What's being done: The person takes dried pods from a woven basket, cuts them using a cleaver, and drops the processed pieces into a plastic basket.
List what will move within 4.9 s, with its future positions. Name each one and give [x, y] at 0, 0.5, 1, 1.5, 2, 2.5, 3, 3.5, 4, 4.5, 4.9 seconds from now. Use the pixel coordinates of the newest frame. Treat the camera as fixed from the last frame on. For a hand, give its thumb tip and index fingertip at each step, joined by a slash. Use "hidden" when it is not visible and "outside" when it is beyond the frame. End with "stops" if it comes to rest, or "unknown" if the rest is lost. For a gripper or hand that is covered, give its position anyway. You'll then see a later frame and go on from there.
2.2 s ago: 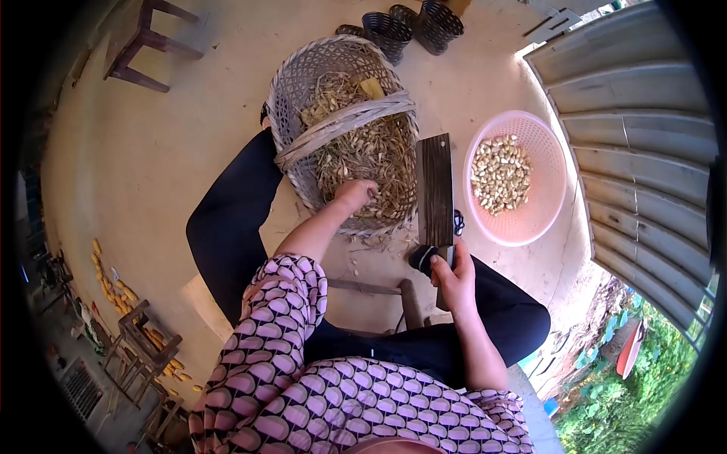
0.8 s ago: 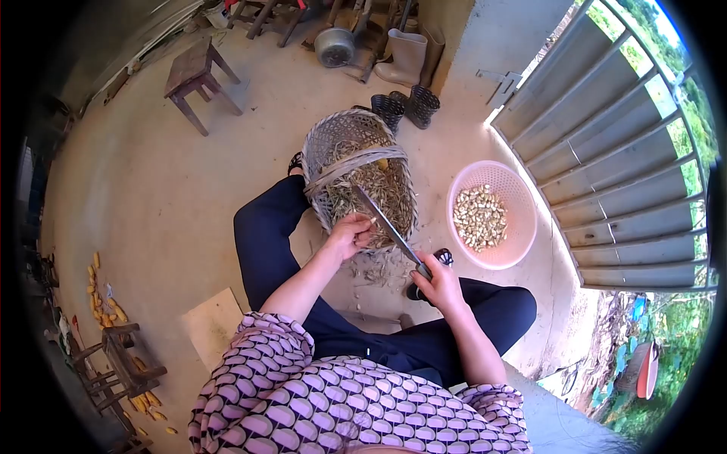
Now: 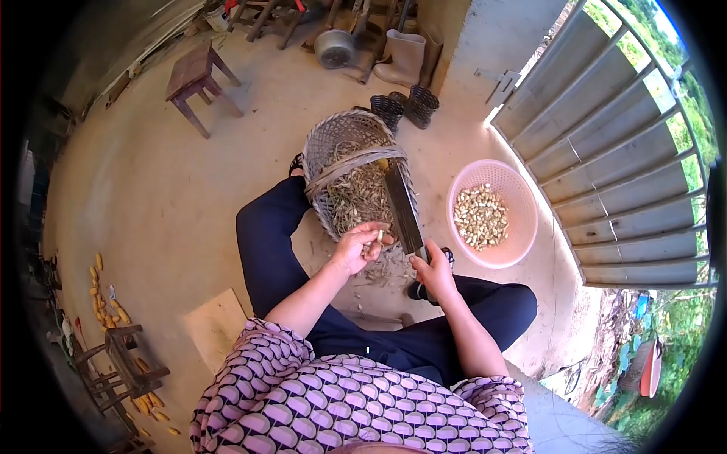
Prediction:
dark steel cleaver: [406, 219] [388, 226] [376, 229] [376, 233] [374, 233] [397, 228] [405, 215] [403, 215] [403, 208] [369, 235] [372, 231]
small pale dried pod: [379, 235] [366, 238] [360, 232] [357, 232] [356, 231] [372, 232] hidden hidden hidden hidden hidden
left hand: [377, 233]/[384, 223] [365, 227]/[364, 228] [354, 225]/[354, 228] [352, 222]/[352, 226] [352, 222]/[352, 221] [367, 227]/[376, 225] [366, 220]/[368, 217] [361, 235]/[360, 237] [365, 209]/[366, 207] [349, 212]/[351, 217] [351, 213]/[352, 216]
right hand: [412, 259]/[417, 244] [407, 271]/[410, 251] [402, 275]/[406, 254] [402, 275]/[404, 253] [402, 275]/[404, 254] [410, 267]/[416, 250] [414, 254]/[418, 240] [414, 250]/[417, 235] [413, 256]/[417, 239] [407, 280]/[405, 260] [408, 274]/[405, 256]

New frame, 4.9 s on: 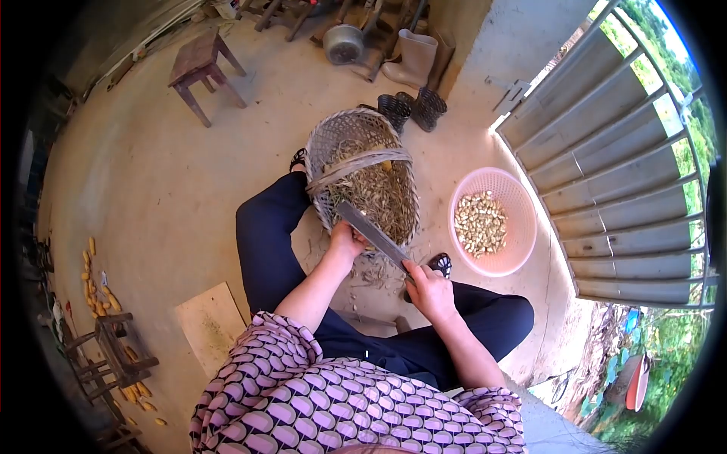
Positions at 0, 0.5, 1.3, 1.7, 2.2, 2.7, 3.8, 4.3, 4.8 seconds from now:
dark steel cleaver: [376, 236] [374, 236] [411, 215] [427, 214] [387, 223] [379, 236] [430, 213] [488, 198] [467, 198]
small pale dried pod: hidden hidden [410, 257] [414, 258] [363, 222] [363, 231] [395, 249] hidden hidden
left hand: [354, 215]/[355, 219] [354, 218]/[355, 217] [407, 256]/[402, 244] [412, 255]/[412, 255] [369, 228]/[364, 217] [372, 233]/[367, 231] [392, 253]/[401, 248] [466, 222]/[476, 227] [374, 230]/[374, 229]
right hand: [410, 281]/[409, 263] [411, 280]/[408, 262] [407, 264]/[414, 250] [414, 262]/[425, 248] [407, 271]/[413, 254] [403, 276]/[406, 256] [427, 260]/[432, 245] [463, 252]/[477, 237] [456, 245]/[465, 232]

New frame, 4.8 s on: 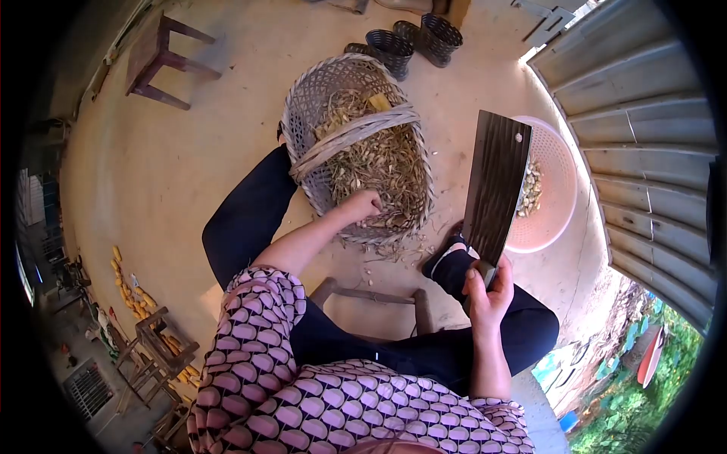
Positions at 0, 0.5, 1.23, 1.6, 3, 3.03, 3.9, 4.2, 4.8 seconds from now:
dark steel cleaver: [494, 199] [470, 186] [465, 192] [451, 192] [450, 191] [450, 191] [378, 256] [363, 267] [363, 265]
small pale dried pod: hidden hidden hidden hidden hidden hidden [369, 221] [354, 239] [367, 249]
left hand: [378, 212]/[379, 208] [371, 190]/[346, 187] [364, 196]/[356, 189] [404, 172]/[379, 162] [391, 141]/[383, 129] [391, 143]/[383, 132] [363, 209]/[362, 214] [351, 225]/[348, 225] [337, 215]/[340, 214]
right hand: [472, 270]/[487, 249] [456, 258]/[470, 235] [454, 260]/[467, 236] [445, 258]/[457, 234] [446, 250]/[457, 230] [446, 250]/[456, 230] [419, 312]/[422, 294] [412, 322]/[410, 306] [413, 316]/[409, 304]

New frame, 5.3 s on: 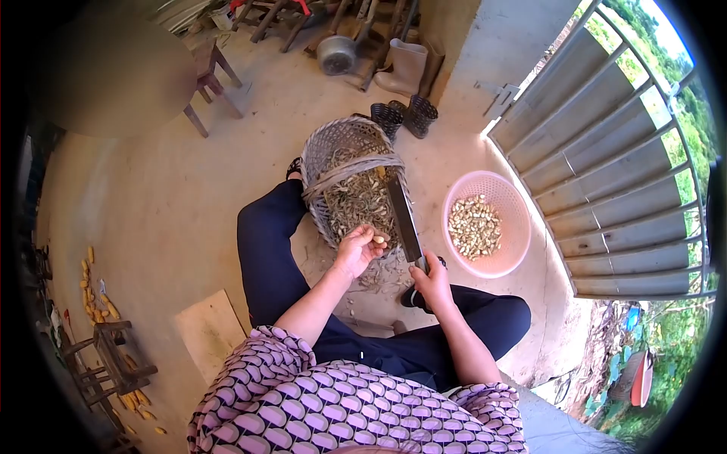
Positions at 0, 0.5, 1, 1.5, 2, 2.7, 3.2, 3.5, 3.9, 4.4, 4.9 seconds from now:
dark steel cleaver: [406, 222] [394, 226] [370, 244] [397, 235] [412, 220] [423, 219] [421, 215] [425, 206] [424, 216] [405, 216] [392, 223]
small pale dried pod: [378, 238] [364, 240] [380, 247] [400, 256] [407, 261] hidden hidden hidden hidden hidden hidden
small pale dried pod: hidden hidden hidden hidden hidden hidden hidden [369, 194] [366, 223] [367, 225] [369, 219]
left hand: [370, 227]/[373, 230] [365, 242]/[368, 233] [355, 238]/[356, 234] [393, 258]/[395, 253] [403, 266]/[403, 253] [366, 189]/[368, 195] [377, 186]/[374, 183] [365, 191]/[367, 190] [358, 218]/[364, 217] [363, 219]/[365, 216] [368, 221]/[368, 217]
right hand: [412, 269]/[418, 254] [407, 275]/[413, 257] [405, 284]/[402, 265] [410, 273]/[415, 255] [410, 263]/[417, 246] [420, 261]/[427, 248] [420, 248]/[427, 238] [424, 245]/[431, 234] [423, 262]/[430, 247] [414, 264]/[419, 248] [412, 270]/[417, 249]

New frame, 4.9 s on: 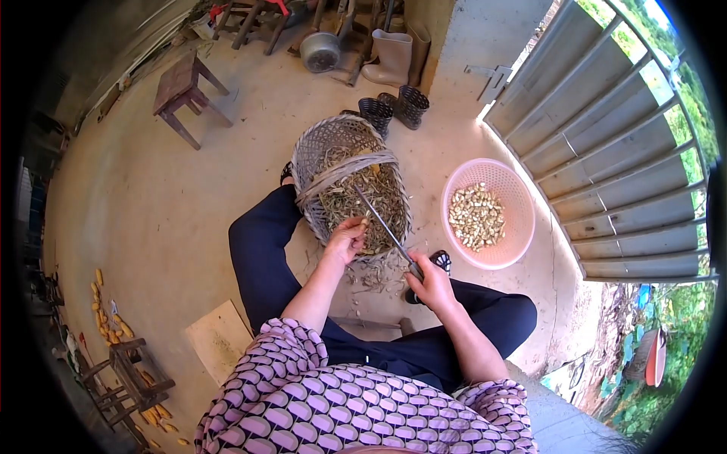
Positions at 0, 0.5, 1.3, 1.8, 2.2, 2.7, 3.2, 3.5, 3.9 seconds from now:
dark steel cleaver: [385, 227] [368, 237] [376, 226] [402, 226] [383, 231] [363, 245] [411, 219] [413, 218] [420, 219]
small pale dried pod: [363, 222] hidden hidden [370, 235] [355, 238] [369, 242] [384, 247] [409, 258] [396, 266]
left hand: [362, 225]/[361, 220] [349, 221]/[351, 219] [374, 237]/[372, 232] [363, 231]/[372, 224] [351, 232]/[355, 234] [347, 233]/[347, 235] [380, 243]/[383, 240] [406, 261]/[410, 248] [397, 262]/[407, 251]
right hand: [409, 274]/[413, 252] [406, 282]/[403, 263] [405, 273]/[406, 254] [413, 268]/[418, 251] [406, 279]/[410, 259] [400, 284]/[397, 265] [411, 262]/[417, 249] [410, 264]/[417, 247] [418, 263]/[424, 246]

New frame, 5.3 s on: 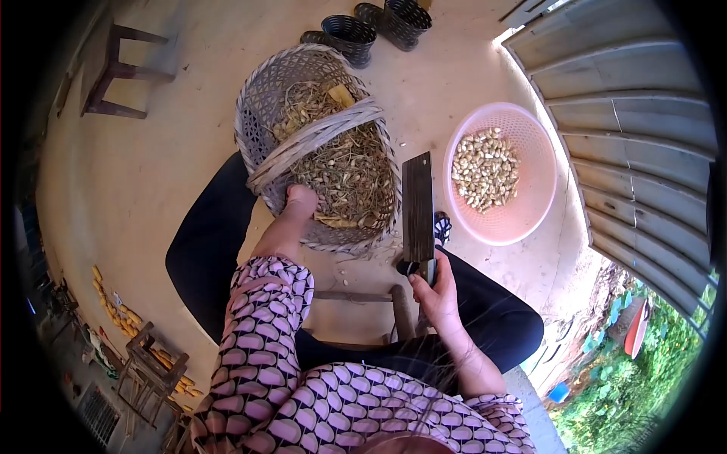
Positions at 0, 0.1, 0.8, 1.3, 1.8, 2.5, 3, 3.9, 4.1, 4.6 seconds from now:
dark steel cleaver: [418, 216] [421, 217] [396, 259] [342, 260] [357, 233] [349, 236] [350, 229] [318, 270] [307, 289] [318, 258]
small pale dried pod: hidden hidden [322, 237] [317, 248] [354, 284] [354, 294] [352, 289] [301, 253] [303, 248] [319, 273]
left hand: [308, 202]/[308, 198] [301, 196]/[300, 195] [319, 226]/[326, 232] [310, 237]/[315, 239] [347, 277]/[346, 276] [352, 287]/[349, 292] [351, 286]/[348, 289] [292, 239]/[293, 243] [293, 233]/[295, 239] [317, 267]/[314, 269]
right hand: [412, 278]/[424, 254] [415, 280]/[426, 256] [398, 312]/[408, 289] [366, 316]/[372, 290] [356, 288]/[370, 262] [358, 294]/[368, 271] [358, 288]/[369, 267] [357, 324]/[361, 305] [352, 330]/[350, 313] [357, 304]/[358, 288]

